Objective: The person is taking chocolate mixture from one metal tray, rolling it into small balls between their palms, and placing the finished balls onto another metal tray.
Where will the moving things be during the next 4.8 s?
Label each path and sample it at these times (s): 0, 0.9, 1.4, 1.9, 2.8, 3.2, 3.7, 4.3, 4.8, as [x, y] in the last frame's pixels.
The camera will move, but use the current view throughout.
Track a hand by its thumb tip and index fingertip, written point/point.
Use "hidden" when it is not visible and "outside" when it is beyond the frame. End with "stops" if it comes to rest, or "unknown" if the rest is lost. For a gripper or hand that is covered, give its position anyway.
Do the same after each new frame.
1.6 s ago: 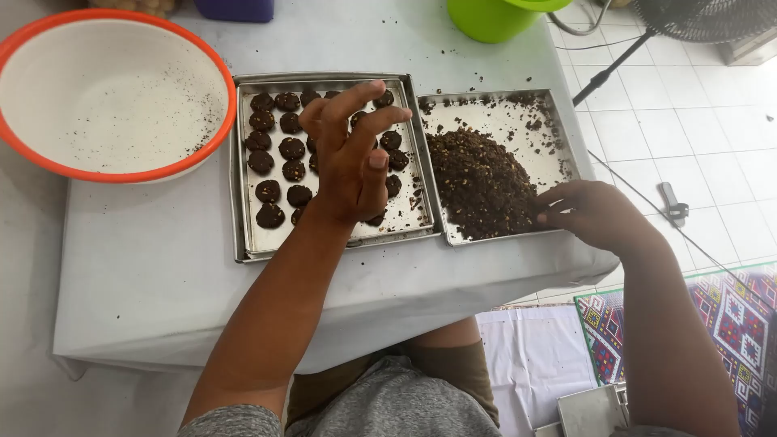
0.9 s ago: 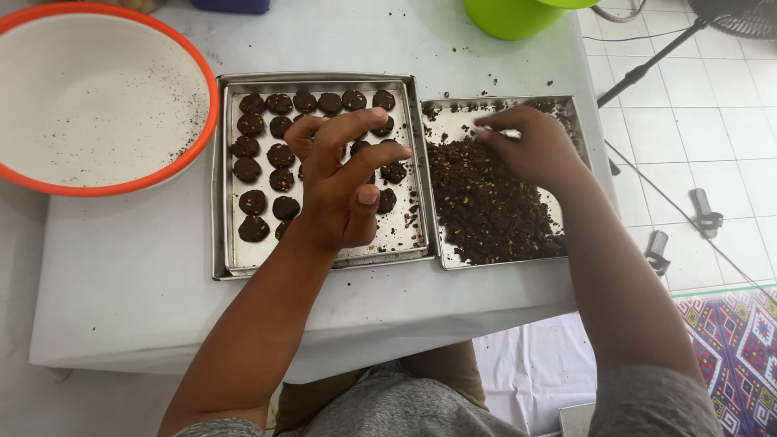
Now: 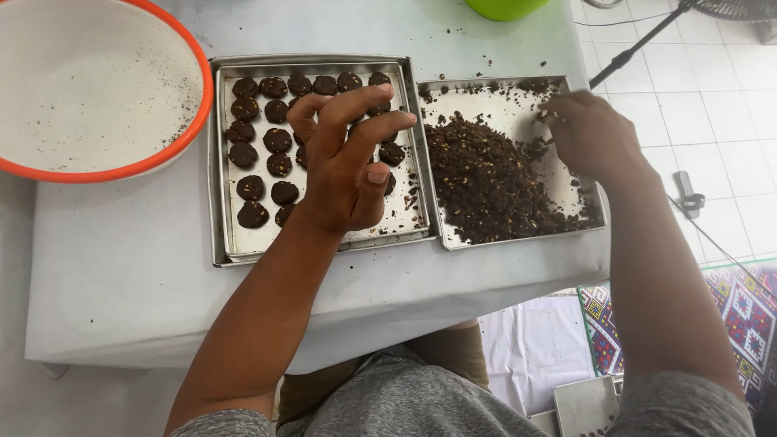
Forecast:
left hand: [377, 167]/[411, 120] [373, 172]/[411, 124] [372, 170]/[411, 127] [378, 165]/[412, 125] [373, 165]/[410, 125] [376, 167]/[412, 127] [375, 169]/[413, 129] [374, 170]/[413, 129] [371, 194]/[413, 161]
right hand: [555, 116]/[541, 108] [562, 188]/[548, 191] [554, 226]/[544, 206] [570, 211]/[552, 208] [587, 141]/[569, 123] [632, 84]/[609, 119] [628, 110]/[620, 99] [582, 54]/[585, 44] [554, 47]/[549, 105]

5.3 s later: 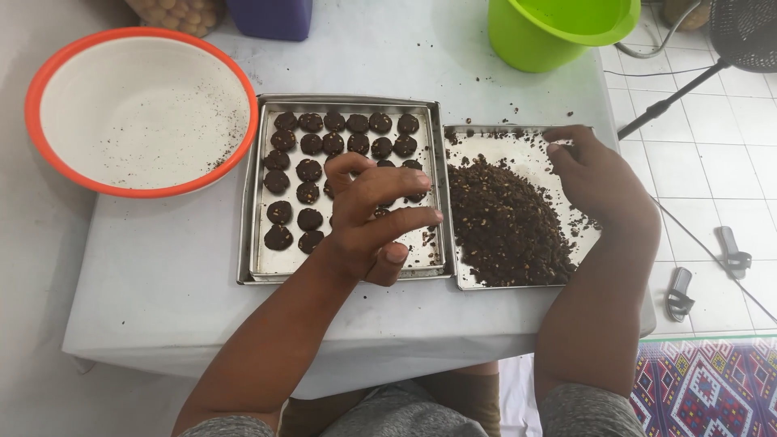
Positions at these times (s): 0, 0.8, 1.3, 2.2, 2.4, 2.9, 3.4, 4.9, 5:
left hand: [395, 249]/[440, 217] [360, 142]/[429, 148] [339, 140]/[413, 138] [322, 141]/[361, 203] [323, 148]/[368, 207] [324, 138]/[367, 167] [315, 144]/[393, 135] [328, 146]/[397, 134] [327, 145]/[396, 134]
right hand: [560, 149]/[548, 141] [511, 145]/[516, 124] [381, 222]/[383, 196] [397, 221]/[395, 221] [405, 218]/[399, 222] [414, 213]/[402, 214] [389, 216]/[374, 214] [393, 212]/[381, 206] [397, 206]/[382, 208]

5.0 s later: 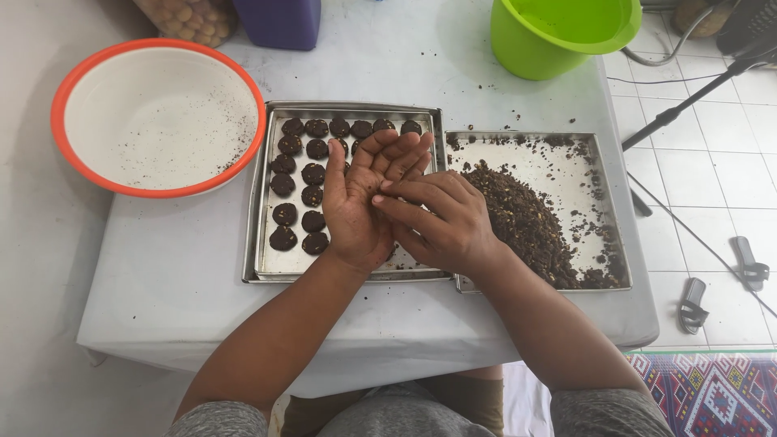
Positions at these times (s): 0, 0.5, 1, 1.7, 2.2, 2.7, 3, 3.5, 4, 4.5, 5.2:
chocolate dough ball: hidden [375, 190] [377, 198] [377, 208] [382, 200] [369, 196] [371, 195] [377, 196] [394, 186] [374, 192] [400, 194]
left hand: [327, 146]/[392, 134] [322, 137]/[366, 162] [321, 156]/[374, 181] [321, 153]/[400, 203] [326, 150]/[410, 120] [303, 152]/[382, 114] [310, 148]/[384, 102] [315, 151]/[372, 96] [307, 149]/[362, 98] [311, 146]/[394, 124] [328, 151]/[396, 111]
right hand: [393, 204]/[378, 205] [394, 213]/[377, 215] [417, 219]/[419, 137] [375, 217]/[382, 151] [377, 205]/[392, 146] [396, 195]/[443, 117] [382, 214]/[379, 206] [385, 207]/[370, 209] [413, 187]/[406, 169] [394, 197]/[384, 198] [391, 209]/[396, 184]

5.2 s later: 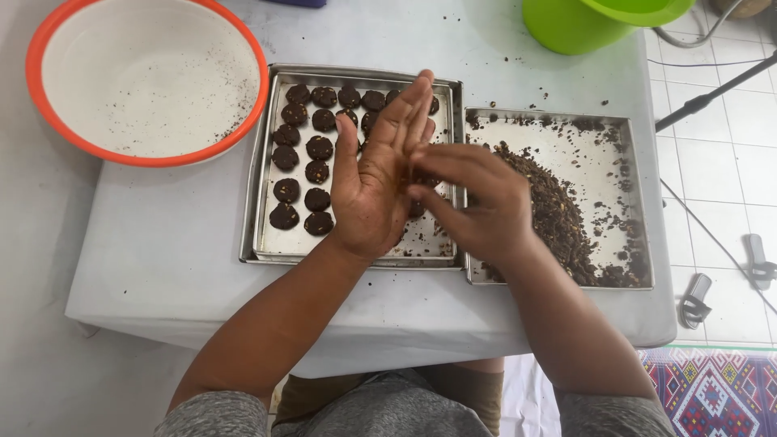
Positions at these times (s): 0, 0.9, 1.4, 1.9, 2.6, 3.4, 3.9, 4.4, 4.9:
chocolate dough ball: [420, 177] [419, 238] stops
left hand: [340, 122]/[422, 79] [570, 436]/[548, 381] [370, 224]/[358, 204] outside outside [357, 214]/[356, 208] [345, 207]/[355, 202] [362, 233]/[366, 216] [377, 224]/[398, 200]
right hand: [407, 192]/[415, 165] [419, 239]/[416, 223] [431, 240]/[419, 227] [427, 225]/[411, 199] [432, 218]/[417, 193] [442, 228]/[433, 211] [431, 235]/[422, 217] [428, 241]/[417, 220] [424, 242]/[417, 219]

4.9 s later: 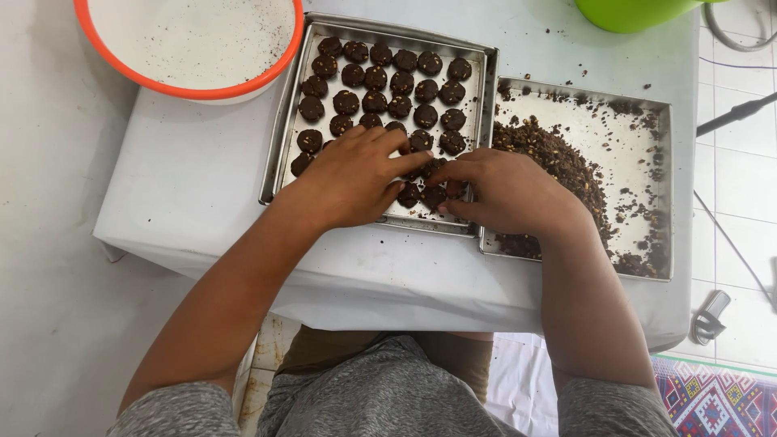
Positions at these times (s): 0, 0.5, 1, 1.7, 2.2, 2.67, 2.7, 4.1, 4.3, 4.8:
left hand: [397, 184]/[420, 162] [396, 174]/[419, 163] [408, 204]/[409, 176] [401, 203]/[402, 179] [432, 207]/[433, 189] [418, 208]/[426, 185] [418, 208]/[427, 185] [501, 120]/[499, 102] [489, 111]/[485, 109] [486, 116]/[481, 114]
right hand: [441, 206]/[437, 184] [441, 206]/[436, 183] [462, 178]/[453, 154] [442, 171]/[442, 161] [472, 157]/[470, 147] [482, 148]/[475, 129] [482, 149]/[474, 129] [523, 126]/[528, 123] [529, 128]/[530, 125] [585, 120]/[568, 119]

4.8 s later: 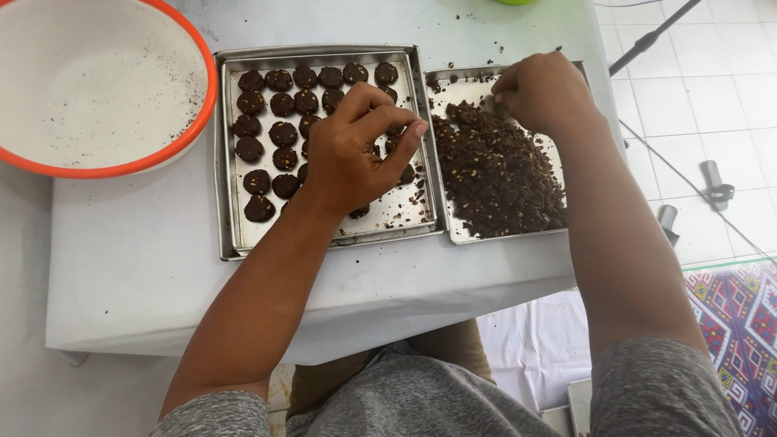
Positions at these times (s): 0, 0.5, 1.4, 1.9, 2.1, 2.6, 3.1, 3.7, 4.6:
left hand: [420, 124]/[414, 122] [425, 127]/[417, 127] [420, 132]/[417, 136] [438, 151]/[434, 143] [439, 153]/[435, 145] [439, 156]/[437, 149] [439, 162]/[437, 155] [440, 164]/[437, 156] [433, 160]/[429, 157]
right hand: [512, 96]/[496, 98] [468, 108]/[466, 102] [535, 128]/[531, 126] [584, 195]/[569, 194] [572, 220]/[571, 199] [596, 208]/[567, 208] [590, 212]/[572, 205] [580, 170]/[563, 172] [433, 101]/[423, 83]

